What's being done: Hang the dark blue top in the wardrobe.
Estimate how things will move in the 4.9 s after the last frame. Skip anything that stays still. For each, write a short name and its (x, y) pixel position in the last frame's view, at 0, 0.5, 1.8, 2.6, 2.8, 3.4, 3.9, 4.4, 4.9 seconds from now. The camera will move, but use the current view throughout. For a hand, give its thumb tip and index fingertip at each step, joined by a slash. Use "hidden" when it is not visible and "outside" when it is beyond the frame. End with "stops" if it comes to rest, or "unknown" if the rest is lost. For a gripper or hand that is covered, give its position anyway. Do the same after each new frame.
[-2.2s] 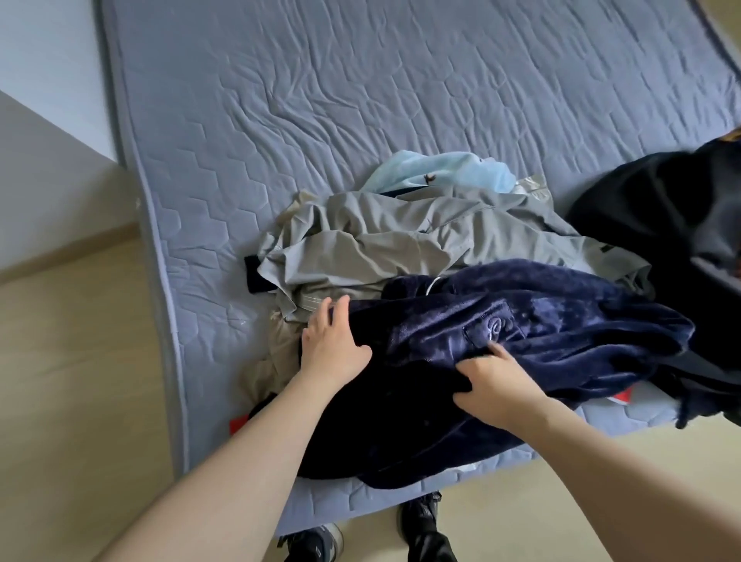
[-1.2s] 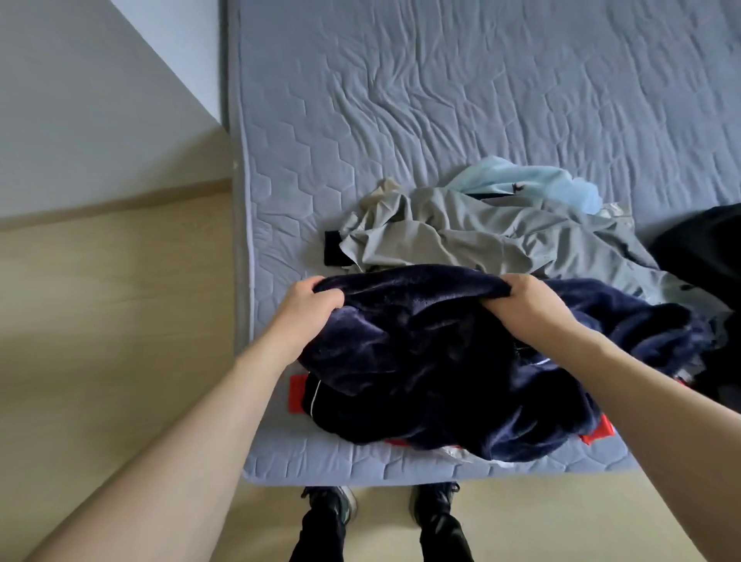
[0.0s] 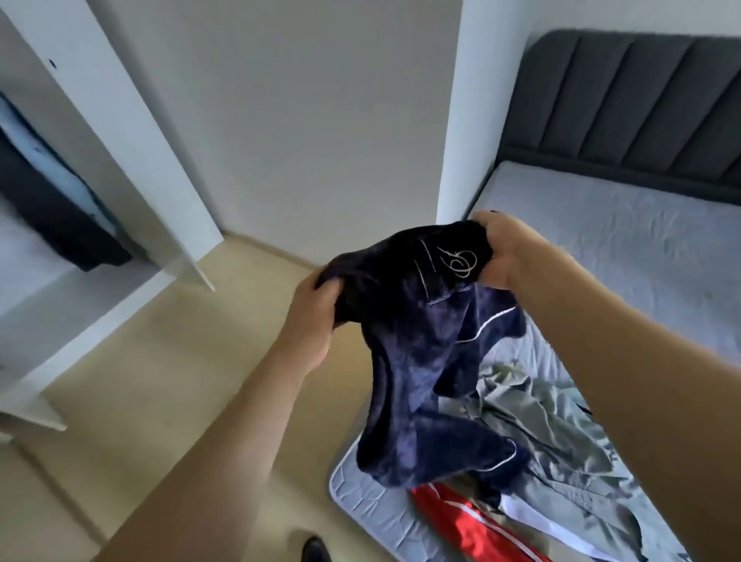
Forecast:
dark blue velvet top: (423, 342) (159, 303) outside outside outside outside outside outside outside
left hand: (347, 281)/(365, 269) (93, 156)/(99, 168) outside outside outside outside outside outside outside
right hand: (461, 217)/(450, 229) (199, 321)/(202, 300) outside outside outside outside outside outside outside

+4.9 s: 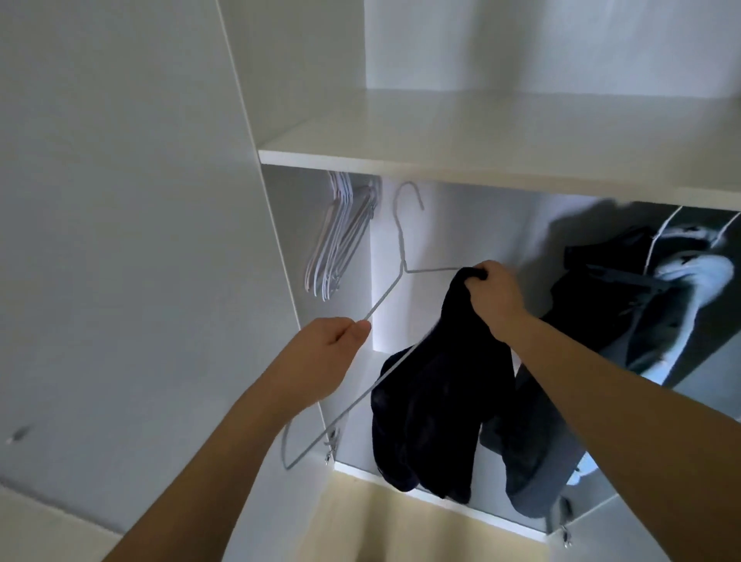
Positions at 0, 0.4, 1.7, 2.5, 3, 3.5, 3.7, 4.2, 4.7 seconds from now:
dark blue velvet top: (443, 400) (463, 437) (489, 427) (474, 413) (468, 432) (479, 435) (488, 432) (466, 447) (453, 472)
white wire hanger: (388, 313) (404, 428) (434, 240) (522, 204) (509, 244) (497, 240) (491, 234) (466, 233) (500, 281)
left hand: (366, 317)/(341, 350) (369, 417)/(313, 484) (400, 453)/(396, 432) (441, 255)/(402, 239) (375, 266)/(363, 279) (344, 252)/(332, 276) (382, 249)/(359, 267) (385, 241)/(353, 270) (412, 284)/(385, 288)
right hand: (471, 277)/(467, 277) (476, 287)/(471, 284) (501, 179)/(503, 208) (575, 161)/(573, 199) (556, 251)/(559, 275) (527, 260)/(537, 280) (511, 241)/(529, 280) (569, 250)/(587, 305) (468, 263)/(494, 294)

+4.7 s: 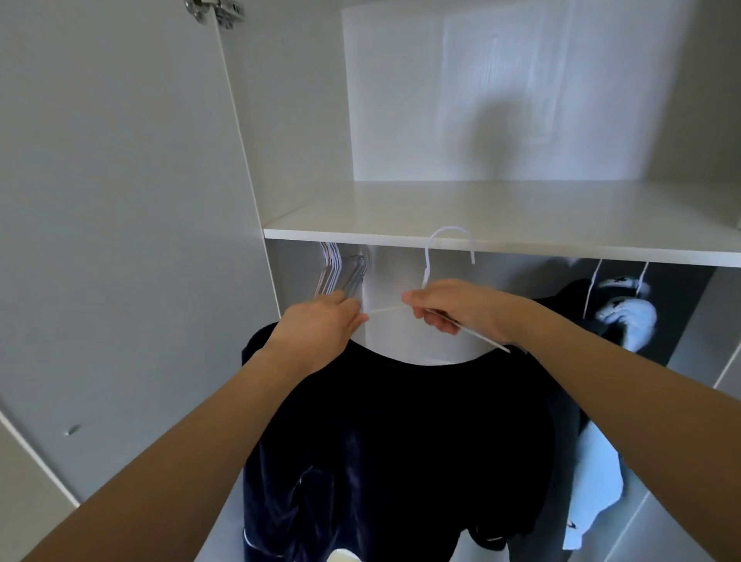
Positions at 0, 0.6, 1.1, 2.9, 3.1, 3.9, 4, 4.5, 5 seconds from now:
dark blue velvet top: (394, 452) (387, 456) (391, 481) (525, 391) (521, 387) (518, 391) (516, 392) (517, 396) (517, 415)
white wire hanger: (424, 307) (400, 319) (432, 347) (543, 278) (551, 280) (546, 289) (545, 290) (544, 296) (537, 293)
left hand: (364, 311)/(347, 317) (350, 342)/(326, 364) (404, 379)/(404, 391) (521, 299)/(518, 304) (534, 311)/(527, 312) (531, 345)/(527, 336) (525, 346)/(525, 351) (533, 344)/(537, 346) (538, 345)/(527, 326)
right hand: (398, 293)/(419, 315) (389, 293)/(402, 324) (494, 365)/(500, 327) (586, 304)/(582, 300) (584, 290)/(572, 294) (549, 286)/(541, 286) (550, 287)/(535, 289) (556, 288)/(544, 290) (601, 347)/(594, 350)

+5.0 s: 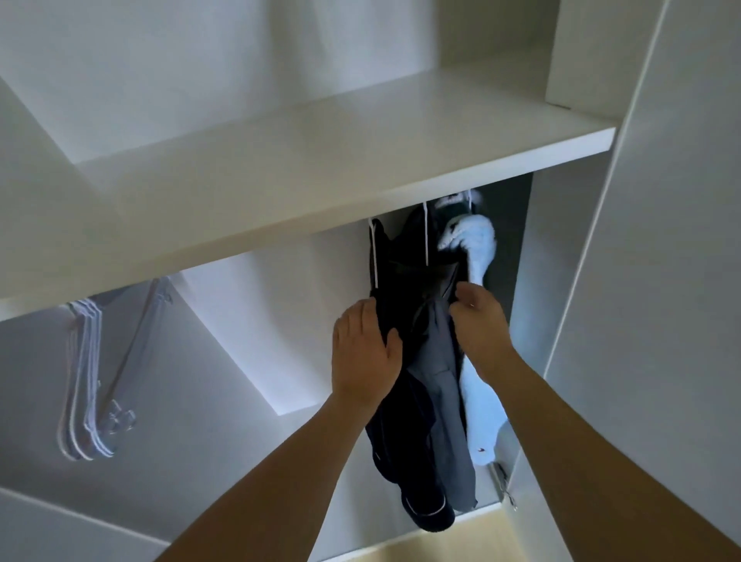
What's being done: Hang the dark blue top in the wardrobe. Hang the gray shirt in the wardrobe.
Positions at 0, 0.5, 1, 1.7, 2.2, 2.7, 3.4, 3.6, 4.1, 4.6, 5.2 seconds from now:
left hand: (390, 328)/(372, 303) (496, 442)/(495, 408) outside unknown
right hand: (457, 304)/(451, 305) (578, 483)/(595, 433) outside unknown

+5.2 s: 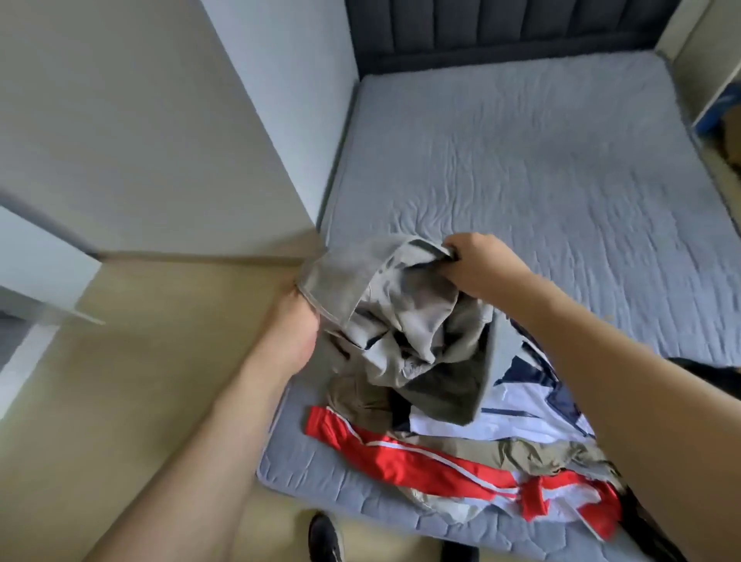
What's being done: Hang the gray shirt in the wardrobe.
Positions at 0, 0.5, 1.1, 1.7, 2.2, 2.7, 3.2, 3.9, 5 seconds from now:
gray button-up shirt: (411, 324) (228, 349) outside outside outside outside outside outside outside
left hand: (335, 289)/(345, 283) outside outside outside outside outside outside outside outside
right hand: (442, 263)/(448, 266) (88, 210)/(104, 225) outside outside outside outside outside outside outside

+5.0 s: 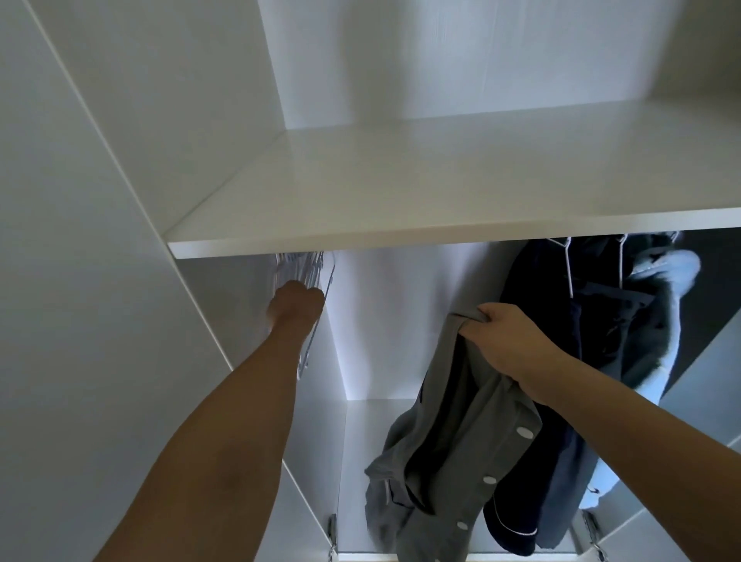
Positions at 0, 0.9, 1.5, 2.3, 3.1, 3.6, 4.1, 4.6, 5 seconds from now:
gray button-up shirt: (454, 446) (574, 522) outside outside outside outside outside outside outside
white wire hanger: (322, 304) (480, 485) outside (578, 415) outside outside outside outside outside
left hand: (309, 296)/(307, 301) (443, 489)/(469, 538) outside outside (442, 501)/(430, 520) (444, 462)/(439, 476) outside (614, 432)/(530, 444) (692, 499)/(590, 486)
right hand: (459, 320)/(478, 337) (552, 332)/(553, 338) (578, 326)/(566, 346) (710, 297)/(736, 376) outside outside outside outside outside

